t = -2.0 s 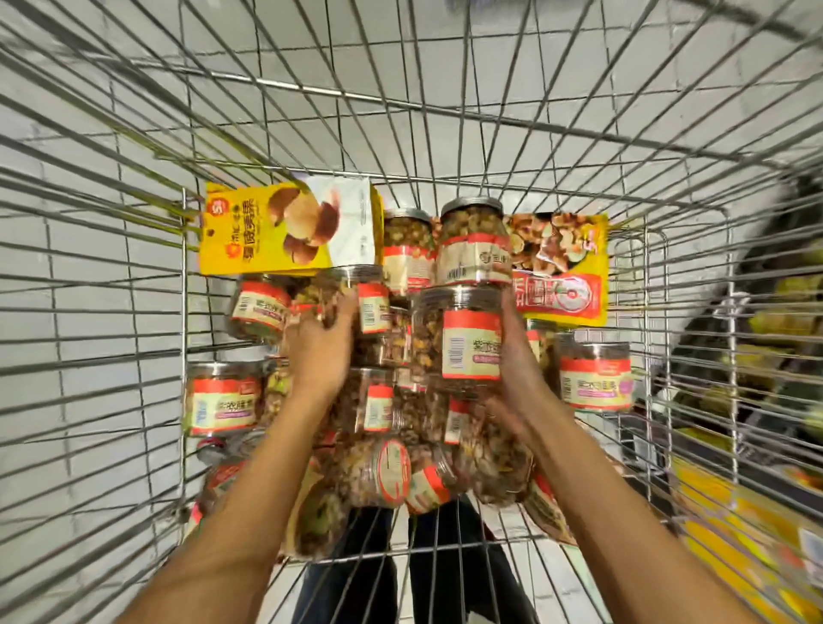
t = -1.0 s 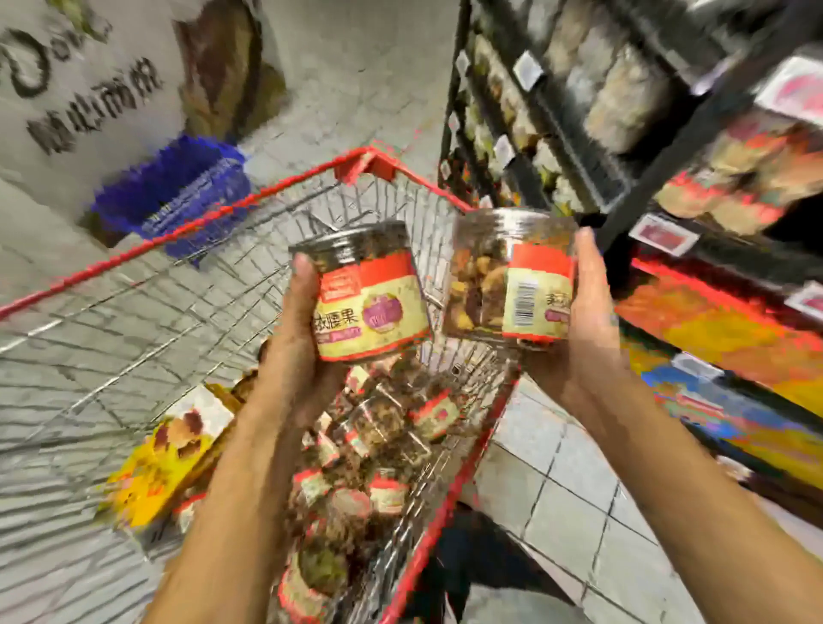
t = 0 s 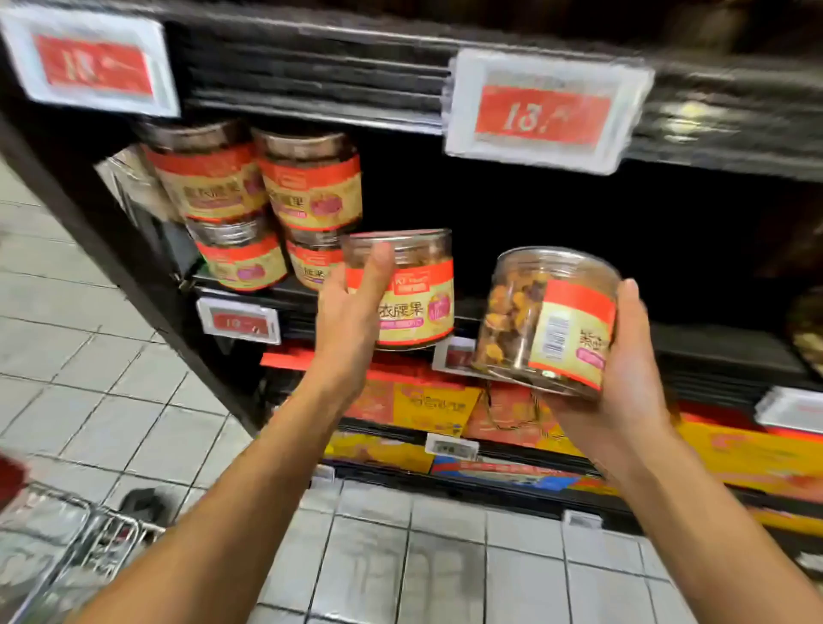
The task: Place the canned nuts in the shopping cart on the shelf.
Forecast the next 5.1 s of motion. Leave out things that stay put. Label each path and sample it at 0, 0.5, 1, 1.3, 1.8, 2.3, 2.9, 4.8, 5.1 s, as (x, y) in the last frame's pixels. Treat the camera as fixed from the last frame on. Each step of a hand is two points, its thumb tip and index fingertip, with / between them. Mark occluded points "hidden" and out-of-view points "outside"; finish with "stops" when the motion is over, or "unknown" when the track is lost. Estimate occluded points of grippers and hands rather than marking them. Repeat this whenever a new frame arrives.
red-label cashew jar: (399, 289) (435, 261) (423, 271) stops
red-label cashew jar: (547, 322) (546, 310) (461, 316) (437, 291) (453, 199) (439, 195) stops
left hand: (397, 236)/(394, 255) (446, 261)/(412, 226) (455, 274)/(465, 271) (404, 239)/(414, 256) (379, 183)/(368, 171) (380, 218)/(406, 194) (366, 241)/(388, 222) unknown
right hand: (615, 286)/(538, 294) (615, 281)/(539, 275) (544, 272)/(450, 267) (585, 314)/(497, 302) (522, 211)/(490, 193) (510, 224)/(479, 215) (512, 243)/(487, 227) outside outside

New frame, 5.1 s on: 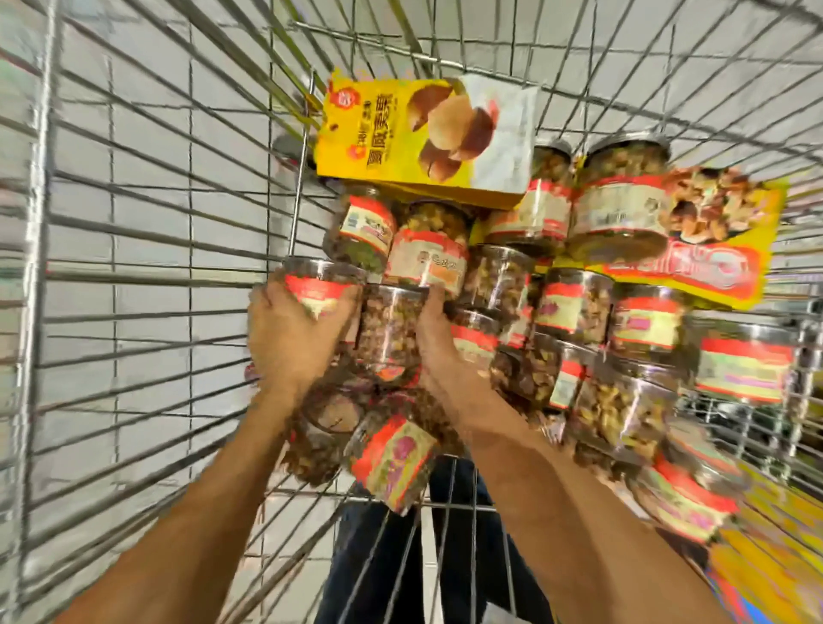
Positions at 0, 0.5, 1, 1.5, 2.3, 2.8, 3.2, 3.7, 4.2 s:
red-label cashew jar: (320, 299) hidden hidden hidden outside outside stops
red-label cashew jar: (390, 331) (682, 319) hidden outside outside outside outside hidden outside
left hand: (353, 288)/(297, 281) outside/(541, 162) unknown
right hand: (436, 284)/(399, 308) outside/(652, 251) unknown

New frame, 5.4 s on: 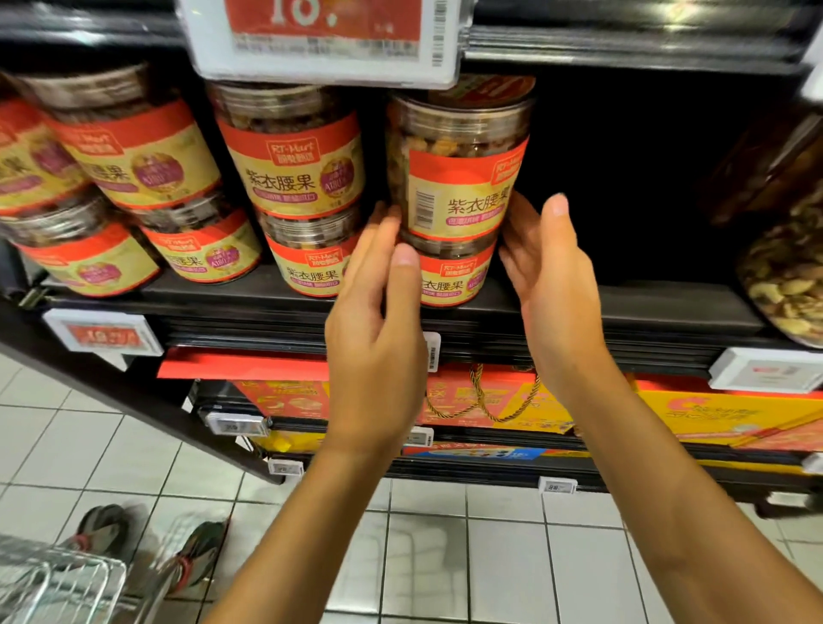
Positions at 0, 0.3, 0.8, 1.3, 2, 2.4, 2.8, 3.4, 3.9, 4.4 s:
red-label cashew jar: (312, 251) (312, 251) (312, 251) (303, 249) (220, 243) (220, 243) (220, 243) (312, 239) (286, 273) (289, 272)
red-label cashew jar: (292, 152) (292, 152) (292, 152) (294, 149) (220, 139) (220, 139) (220, 139) (307, 139) (264, 161) (257, 163)
red-label cashew jar: (450, 268) (446, 267) (432, 258) stops
red-label cashew jar: (459, 165) (459, 157) (442, 161) (442, 161) (442, 161) (442, 161) (442, 161) (442, 161) (442, 161) (452, 155)
red-label cashew jar: (202, 241) (202, 241) (202, 241) (202, 241) (202, 241) (205, 241) (189, 263) stops
red-label cashew jar: (129, 139) (129, 139) (129, 139) (129, 139) (129, 139) (145, 136) (121, 155) (101, 161) stops
left hand: (401, 247)/(418, 207) (404, 244)/(402, 197) (278, 308)/(269, 265) (276, 258)/(258, 205) (162, 297)/(149, 237) (155, 267)/(147, 208) (135, 308)/(133, 232) (298, 254)/(280, 195) (247, 274)/(229, 209) (403, 283)/(390, 203)
right hand: (537, 209)/(493, 182) (514, 211)/(482, 195) (389, 316)/(378, 265) (352, 264)/(366, 209) (219, 301)/(229, 239) (237, 250)/(258, 189) (229, 280)/(245, 212) (352, 256)/(377, 196) (321, 282)/(339, 218) (504, 272)/(497, 214)

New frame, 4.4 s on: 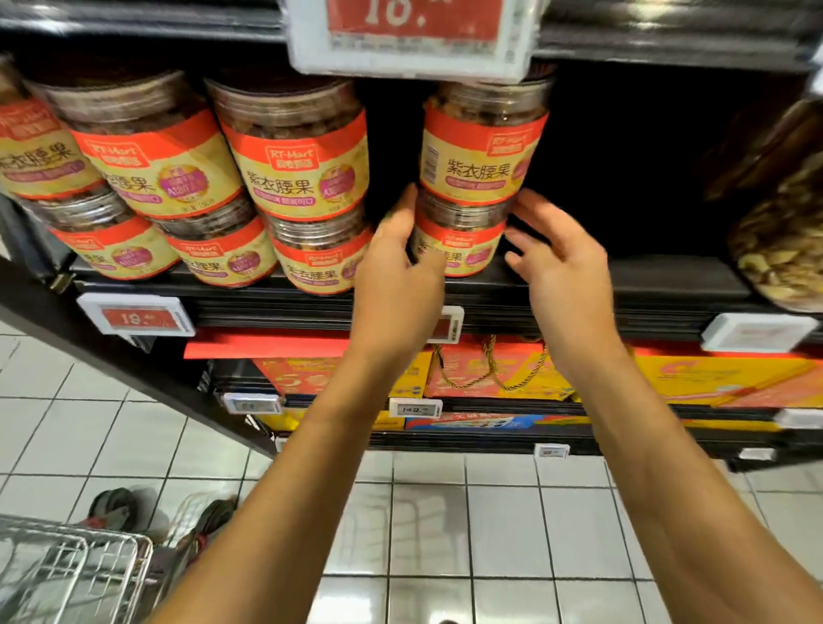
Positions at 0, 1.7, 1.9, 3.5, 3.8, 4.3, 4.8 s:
red-label cashew jar: (459, 235) hidden hidden hidden hidden (436, 254) (436, 254)
red-label cashew jar: (482, 139) hidden hidden hidden hidden (446, 158) (446, 158)
red-label cashew jar: hidden hidden outside hidden hidden (408, 560) (556, 229)
red-label cashew jar: hidden outside outside hidden hidden (776, 463) (708, 283)
right hand: (524, 248)/(516, 194) outside outside unknown

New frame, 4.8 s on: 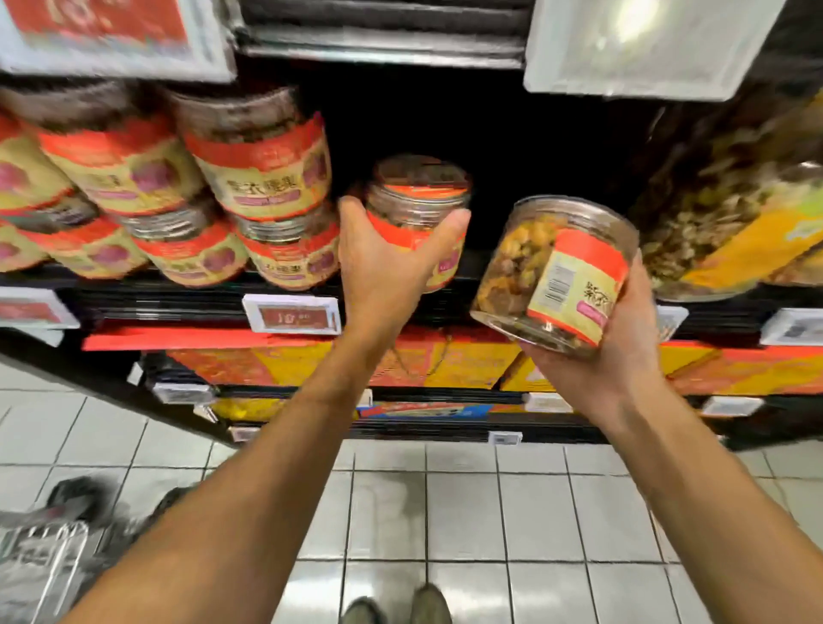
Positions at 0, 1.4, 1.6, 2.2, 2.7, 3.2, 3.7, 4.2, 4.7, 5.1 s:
red-label cashew jar: (556, 274) (442, 133) (425, 133) stops
left hand: (463, 210)/(384, 198) (345, 75)/(403, 54) (349, 114)/(385, 90) (344, 171)/(382, 131) (238, 354)/(266, 348) unknown
right hand: (621, 244)/(547, 237) (508, 182)/(478, 206) (492, 188)/(471, 151) (485, 196)/(463, 156) (394, 366)/(356, 345) unknown

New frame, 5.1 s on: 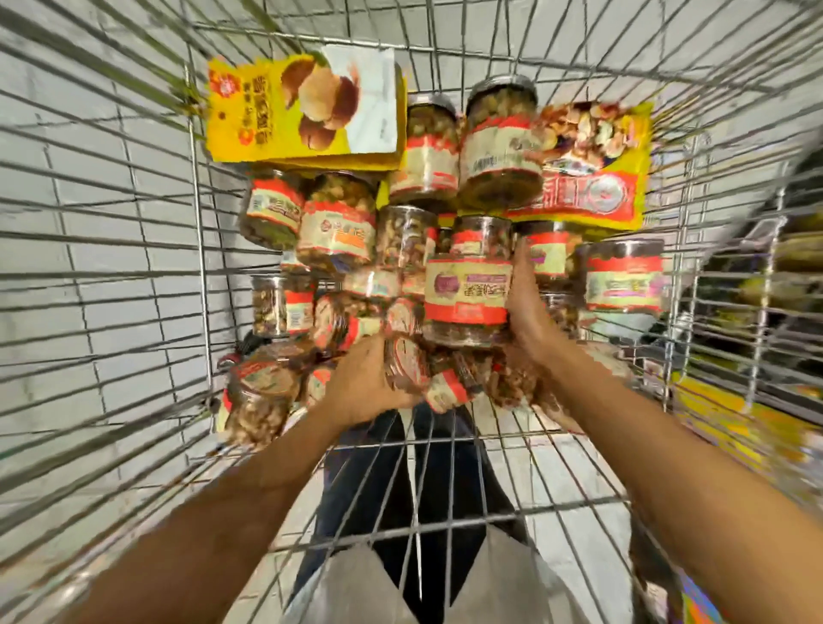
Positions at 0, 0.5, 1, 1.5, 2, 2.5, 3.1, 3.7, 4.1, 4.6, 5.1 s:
red-label cashew jar: (396, 364) outside hidden outside outside outside stops
red-label cashew jar: (468, 300) outside outside outside outside outside outside outside outside outside outside
left hand: (432, 399)/(412, 346) (561, 498)/(554, 380) unknown
right hand: (516, 243)/(459, 259) outside outside outside outside outside outside outside outside outside outside

